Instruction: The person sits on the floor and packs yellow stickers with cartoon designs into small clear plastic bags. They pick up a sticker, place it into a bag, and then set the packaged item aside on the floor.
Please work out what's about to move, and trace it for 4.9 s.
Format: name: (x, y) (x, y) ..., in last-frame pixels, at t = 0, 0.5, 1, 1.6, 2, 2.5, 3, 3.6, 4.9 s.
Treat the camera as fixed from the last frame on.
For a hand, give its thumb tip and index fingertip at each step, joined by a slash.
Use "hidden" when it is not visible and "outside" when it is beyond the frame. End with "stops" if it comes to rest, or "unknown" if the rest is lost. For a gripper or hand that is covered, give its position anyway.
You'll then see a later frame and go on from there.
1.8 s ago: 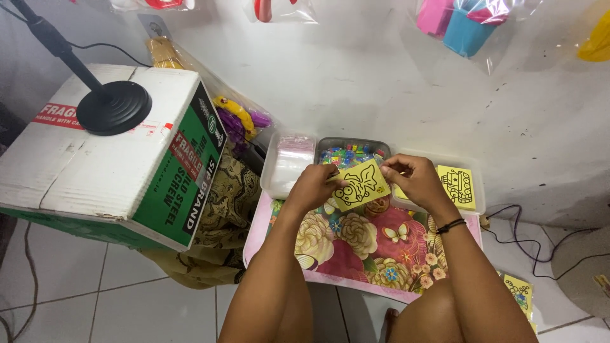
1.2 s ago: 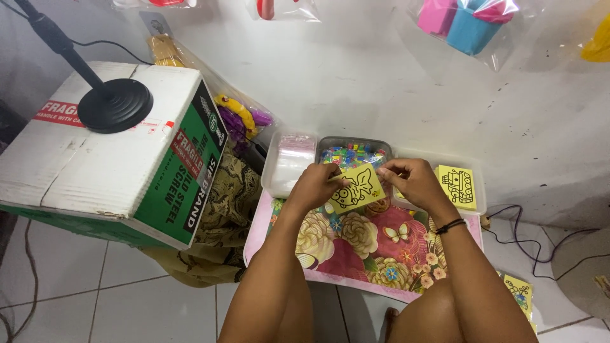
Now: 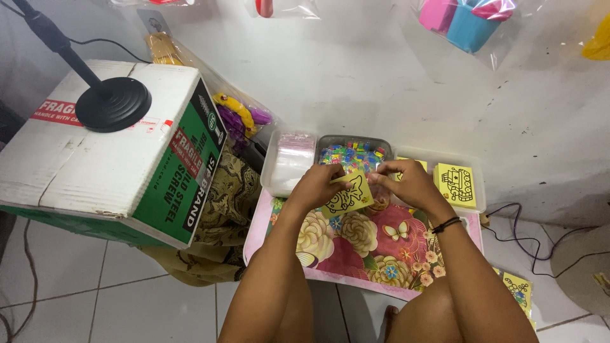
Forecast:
yellow fish cartoon sticker card: (346, 193) (345, 195) (344, 191) (349, 188) (349, 189) (348, 190) (348, 189) (346, 170) (341, 168)
small clear plastic bag: (356, 189) (355, 188) (356, 184) (359, 181) (359, 182) (359, 183) (359, 181) (353, 162) (348, 160)
left hand: (347, 186)/(341, 184) (346, 189)/(341, 185) (346, 183)/(340, 178) (346, 181)/(342, 177) (347, 184)/(341, 180) (346, 184)/(341, 179) (346, 182)/(341, 178) (345, 162)/(337, 162) (339, 163)/(331, 161)
right hand: (376, 178)/(375, 179) (387, 163)/(380, 166) (397, 155)/(391, 156) (393, 212)/(382, 201) (384, 220)/(382, 210) (380, 216)/(374, 205) (381, 197)/(380, 194) (349, 216)/(351, 215) (335, 225)/(335, 223)

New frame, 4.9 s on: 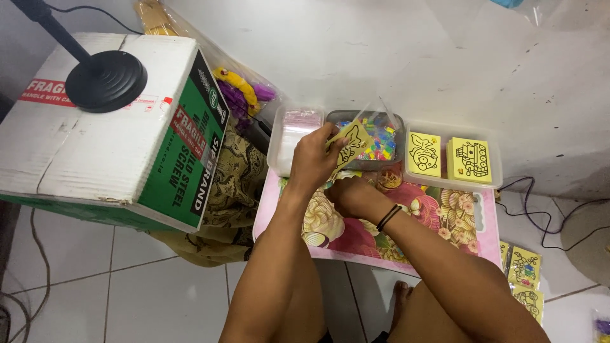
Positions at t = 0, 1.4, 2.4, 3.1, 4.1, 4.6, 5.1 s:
yellow fish cartoon sticker card: (348, 146) (350, 147) (351, 148) (349, 148) (356, 165) (360, 169) (364, 175)
small clear plastic bag: (356, 137) (359, 140) (360, 140) (358, 141) (366, 157) (371, 160) (373, 167)
left hand: (347, 141)/(338, 138) (346, 143)/(340, 142) (348, 143)/(341, 141) (345, 147)/(338, 142) (354, 154)/(348, 153) (355, 152)/(352, 153) (360, 174)/(357, 155)
right hand: (341, 204)/(340, 202) (354, 209)/(354, 201) (352, 203)/(352, 202) (355, 193)/(355, 195) (438, 122)/(423, 124) (415, 141)/(405, 141) (392, 163)/(389, 156)

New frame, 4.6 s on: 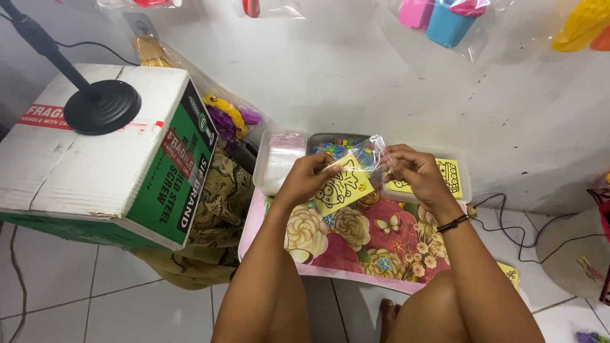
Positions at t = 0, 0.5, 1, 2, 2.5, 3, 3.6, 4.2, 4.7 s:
yellow fish cartoon sticker card: (343, 186) (347, 191) (345, 204) (341, 203) (341, 202) (340, 198) (340, 199) (339, 192) (341, 191)
small clear plastic bag: (353, 177) (354, 183) (353, 195) (351, 195) (350, 193) (350, 190) (349, 191) (348, 183) (349, 182)
left hand: (338, 170)/(335, 171) (343, 189)/(340, 172) (342, 207)/(342, 182) (341, 206)/(341, 179) (341, 205)/(342, 178) (343, 201)/(342, 175) (344, 203)/(342, 177) (342, 193)/(339, 168) (338, 205)/(338, 163)
right hand: (391, 159)/(383, 159) (371, 179)/(368, 172) (371, 188)/(369, 183) (373, 182)/(376, 188) (372, 183)/(369, 185) (374, 180)/(365, 185) (379, 168)/(364, 191) (378, 164)/(358, 178) (365, 173)/(360, 179)

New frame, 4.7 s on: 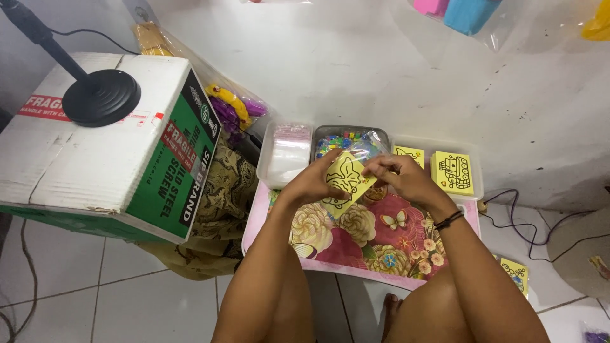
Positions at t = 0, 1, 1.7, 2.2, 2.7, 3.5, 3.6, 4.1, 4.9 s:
yellow fish cartoon sticker card: (346, 184) (344, 180) (327, 164) (329, 163) (328, 163) (336, 180) (339, 182) (342, 195) (347, 204)
small clear plastic bag: (354, 175) (352, 171) (332, 153) (334, 154) (334, 155) (348, 172) (350, 175) (351, 189) (356, 199)
bunch of small colorful beads: hidden hidden hidden hidden (365, 164) (380, 151) (377, 160) (351, 188) (353, 195)
left hand: (342, 198)/(343, 155) (339, 196)/(339, 153) (331, 176)/(320, 139) (330, 178)/(322, 141) (330, 180)/(322, 143) (332, 193)/(335, 154) (334, 198)/(338, 157) (349, 194)/(344, 187) (355, 206)/(351, 187)
right hand: (371, 166)/(365, 172) (378, 154)/(363, 171) (369, 164)/(371, 165) (356, 169)/(364, 172) (370, 165)/(370, 161) (392, 151)/(385, 141) (389, 157)/(381, 149) (378, 176)/(375, 162) (366, 193)/(364, 186)

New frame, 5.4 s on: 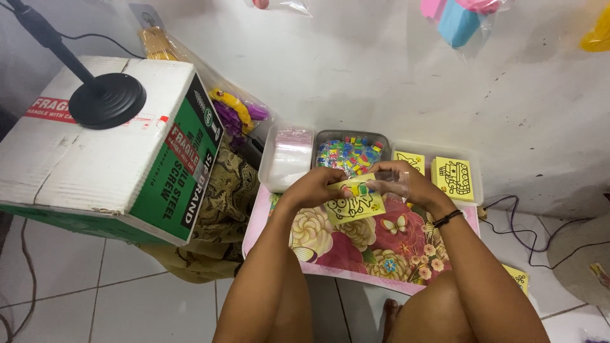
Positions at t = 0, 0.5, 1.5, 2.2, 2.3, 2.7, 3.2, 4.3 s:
yellow fish cartoon sticker card: (355, 199) (354, 203) (358, 202) (354, 175) (351, 170) (349, 169) (348, 171) (348, 186)
small clear plastic bag: (366, 195) (366, 200) (368, 199) (359, 164) (354, 159) (351, 155) (350, 158) (358, 177)
bunch of small colorful beads: (354, 191) (353, 195) (354, 194) (346, 176) (342, 173) (341, 173) (341, 175) (340, 184)
left hand: (346, 198)/(346, 191) (348, 201)/(348, 192) (346, 204)/(349, 187) (344, 184)/(342, 170) (343, 179)/(342, 164) (342, 181)/(342, 153) (345, 181)/(342, 154) (350, 206)/(346, 172)
right hand: (369, 185)/(371, 184) (366, 194)/(368, 191) (366, 195)/(369, 192) (411, 136)/(386, 145) (404, 139)/(379, 149) (373, 169)/(369, 165) (367, 175)/(371, 168) (370, 187)/(378, 129)

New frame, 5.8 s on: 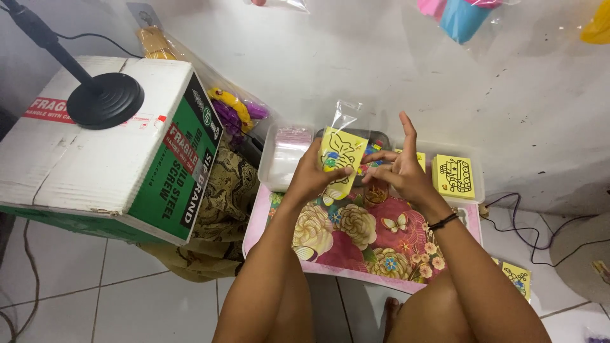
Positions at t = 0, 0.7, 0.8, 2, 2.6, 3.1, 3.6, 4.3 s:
yellow fish cartoon sticker card: (341, 160) (341, 156) (342, 156) (362, 185) (362, 185) (361, 186) (358, 187) (357, 184)
small clear plastic bag: (344, 149) (344, 144) (345, 144) (362, 173) (361, 173) (361, 176) (359, 175) (358, 172)
bunch of small colorful beads: (331, 160) (331, 158) (331, 158) (356, 193) stops
left hand: (355, 175)/(337, 146) (356, 168)/(336, 143) (357, 168)/(337, 143) (340, 160)/(335, 145) (342, 162)/(335, 144) (349, 168)/(340, 144) (345, 161)/(336, 141) (344, 157)/(334, 139)
right hand: (373, 170)/(403, 115) (355, 180)/(382, 118) (355, 180)/(382, 118) (378, 172)/(379, 126) (382, 166)/(388, 120) (378, 169)/(389, 120) (381, 168)/(384, 122) (382, 166)/(387, 123)

